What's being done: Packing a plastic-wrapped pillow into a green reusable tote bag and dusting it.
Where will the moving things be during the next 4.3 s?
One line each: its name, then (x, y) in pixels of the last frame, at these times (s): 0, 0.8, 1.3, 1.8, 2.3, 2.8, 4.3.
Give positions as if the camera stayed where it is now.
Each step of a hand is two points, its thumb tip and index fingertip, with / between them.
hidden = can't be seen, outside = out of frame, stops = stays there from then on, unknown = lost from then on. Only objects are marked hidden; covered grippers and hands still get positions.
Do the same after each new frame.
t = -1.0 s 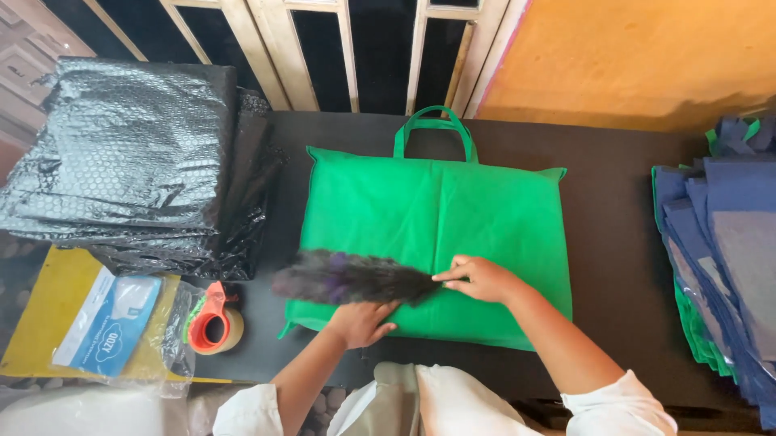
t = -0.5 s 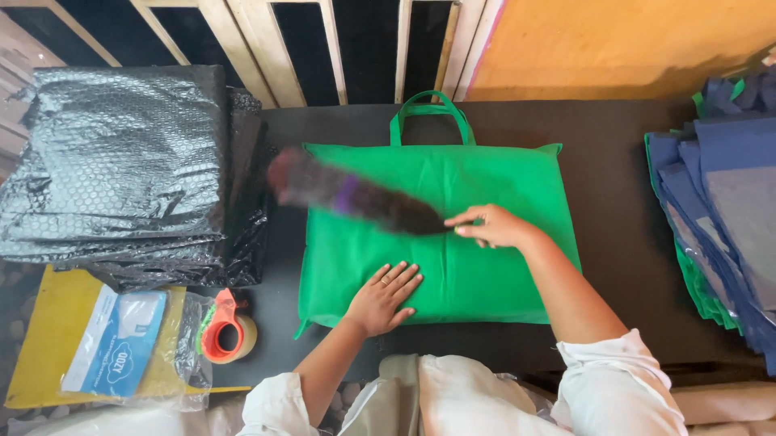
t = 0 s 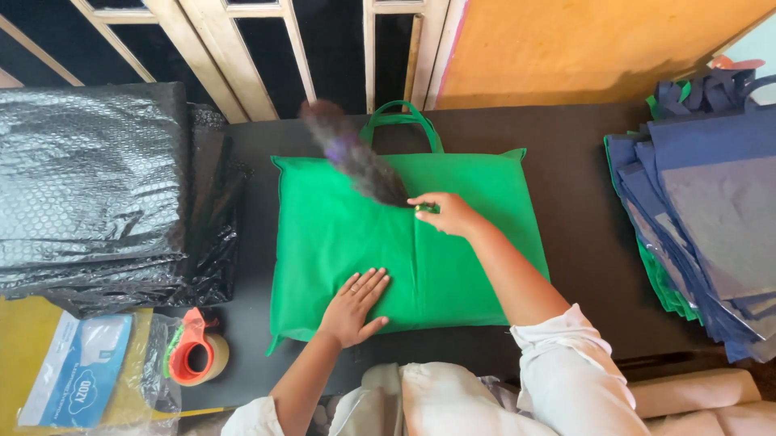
dark feather duster: (361, 162) (429, 263) (430, 233) (484, 157) (498, 155) (510, 218) (622, 163)
left hand: (390, 320)/(389, 277) (365, 247)/(356, 218) stops
right hand: (421, 215)/(413, 204) (510, 243)/(499, 245) (523, 233)/(513, 232) (539, 201)/(531, 195) (550, 203)/(544, 198) (586, 241)/(578, 238) (619, 242)/(628, 235)

